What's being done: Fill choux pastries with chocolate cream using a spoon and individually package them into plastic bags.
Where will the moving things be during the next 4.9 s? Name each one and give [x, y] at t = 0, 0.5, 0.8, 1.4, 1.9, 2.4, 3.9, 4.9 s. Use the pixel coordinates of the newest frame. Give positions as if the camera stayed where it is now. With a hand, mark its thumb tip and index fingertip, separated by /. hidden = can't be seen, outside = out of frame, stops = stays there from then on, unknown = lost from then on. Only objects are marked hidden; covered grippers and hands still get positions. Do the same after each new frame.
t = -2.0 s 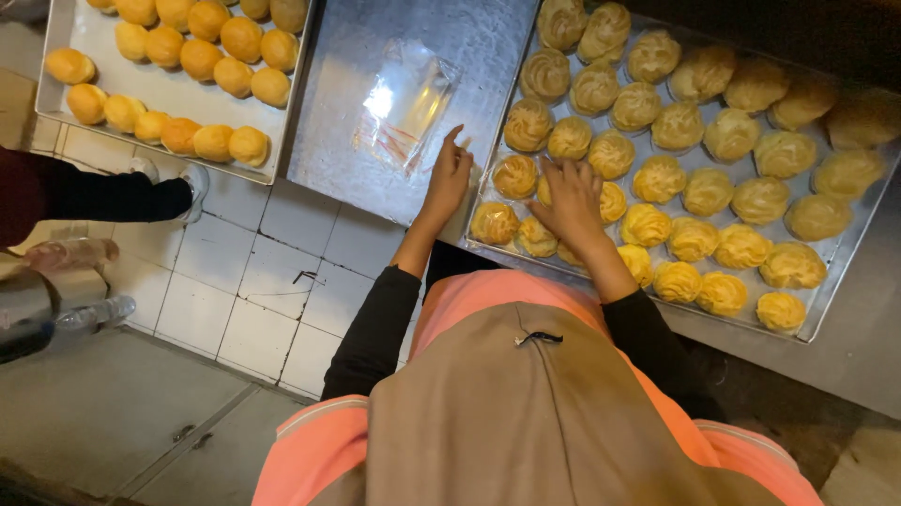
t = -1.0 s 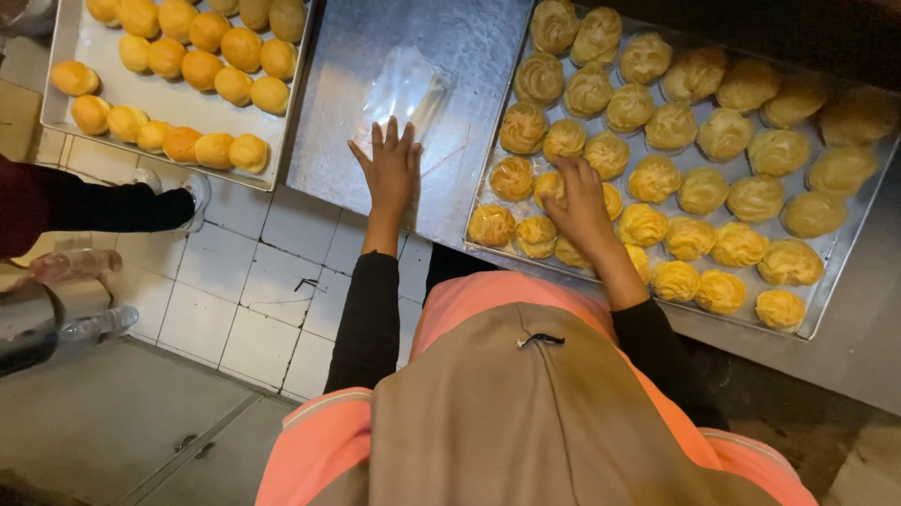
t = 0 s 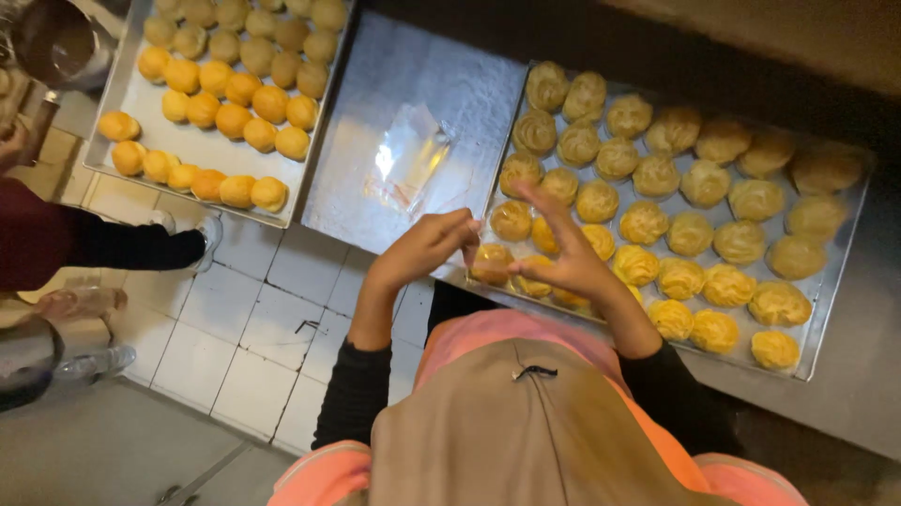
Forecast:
swirled choux pastry: [520, 173] [520, 173] [520, 173] [520, 173] [520, 173] [520, 173] [505, 252] [507, 231]
clear plastic bag: [481, 250] [506, 235] [513, 268] [534, 229] [526, 228] [516, 249] [492, 247] [512, 220]
left hand: [474, 225]/[473, 248] [490, 250]/[487, 229] [521, 242]/[507, 243] [537, 239]/[533, 219] [554, 252]/[558, 233] [469, 232]/[473, 195] [427, 215]/[422, 185] [544, 270]/[534, 236]
right hand: [505, 274]/[518, 190] [512, 264]/[530, 263] [549, 271]/[528, 229] [527, 261]/[531, 229] [523, 286]/[528, 259] [496, 284]/[507, 220] [533, 267]/[522, 220] [543, 253]/[557, 228]

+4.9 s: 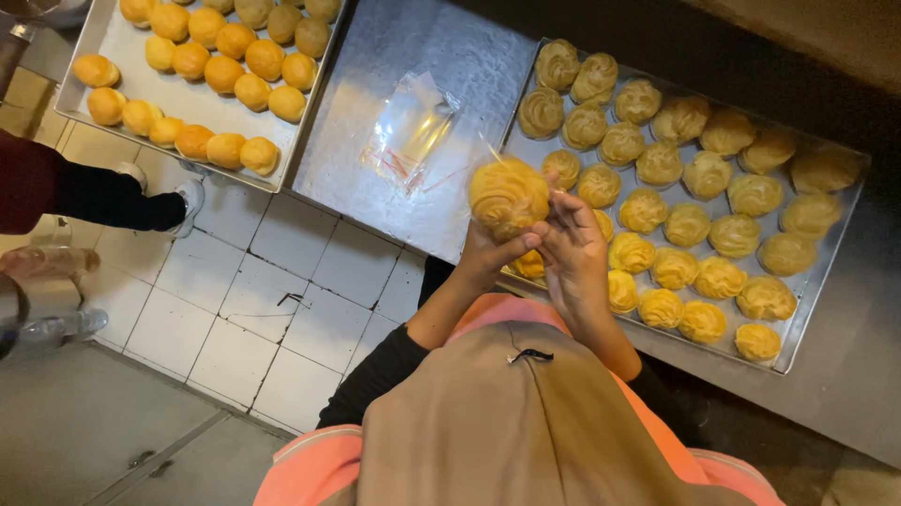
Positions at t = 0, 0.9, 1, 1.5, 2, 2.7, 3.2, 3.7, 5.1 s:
swirled choux pastry: [508, 195] [570, 196] [584, 198] [618, 241] [609, 221] [581, 222] [567, 221] [534, 217] [527, 175]
clear plastic bag: [507, 190] [594, 195] hidden [670, 231] [644, 208] [592, 214] [579, 214] [536, 212] [526, 174]
left hand: [535, 244]/[527, 209] [554, 247]/[562, 206] [581, 225]/[579, 202] [586, 241]/[581, 232] [514, 200]/[513, 199] [548, 230]/[538, 194] [528, 189]/[514, 206] [487, 201]/[468, 186] [500, 206]/[502, 151]
right hand: [536, 226]/[552, 201] [567, 228]/[569, 223] [567, 225]/[568, 225] [575, 233]/[584, 229] [587, 224]/[591, 226] [602, 219]/[607, 218] [604, 215]/[604, 218] [545, 224]/[548, 223] [520, 200]/[534, 160]

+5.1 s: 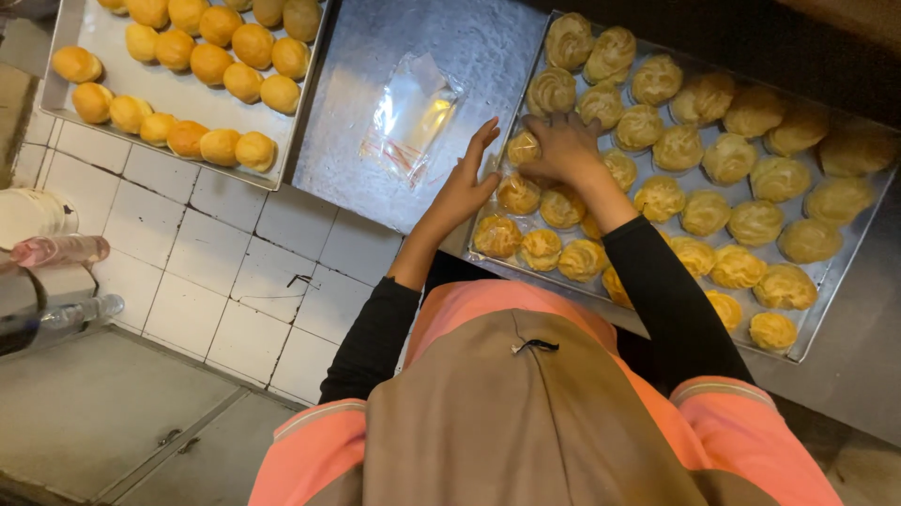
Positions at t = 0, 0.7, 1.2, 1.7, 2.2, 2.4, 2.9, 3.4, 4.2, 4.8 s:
swirled choux pastry: [550, 91] [550, 91] [550, 91] [550, 91] [550, 91] [550, 91] [550, 91] [550, 91] [550, 91] [571, 116]
clear plastic bag: hidden hidden [418, 110] [443, 185] [507, 203] [530, 189] [487, 185] [500, 180] [407, 170] [419, 185]
left hand: [494, 176]/[496, 116] [476, 174]/[521, 136] [415, 150]/[415, 129] [449, 165]/[456, 157] [506, 228]/[509, 179] [502, 214]/[501, 173] [495, 183]/[498, 174] [548, 260]/[543, 231] [361, 163]/[371, 133] [382, 173]/[399, 147]
right hand: [515, 166]/[529, 122] [579, 175]/[588, 117] [583, 171]/[601, 117] [539, 207]/[568, 137] [526, 224]/[532, 219] [528, 205]/[547, 177] [499, 206]/[503, 175] [511, 225]/[507, 192] [578, 66]/[581, 66] [545, 104]/[573, 72]

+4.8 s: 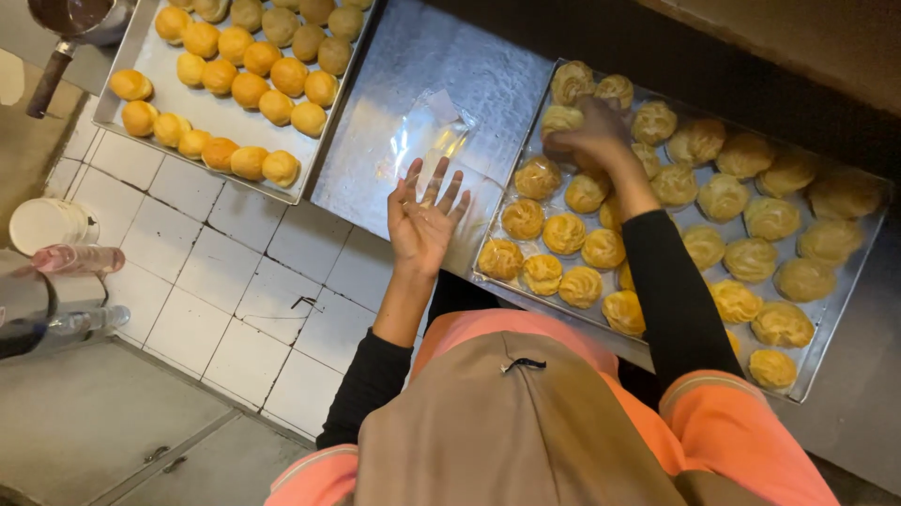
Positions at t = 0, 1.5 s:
swirled choux pastry: [562, 125] [559, 217]
clear plastic bag: [431, 194] [535, 191]
left hand: [399, 181]/[416, 161] [567, 264]/[489, 167]
right hand: [546, 137]/[571, 113] [560, 252]/[556, 233]

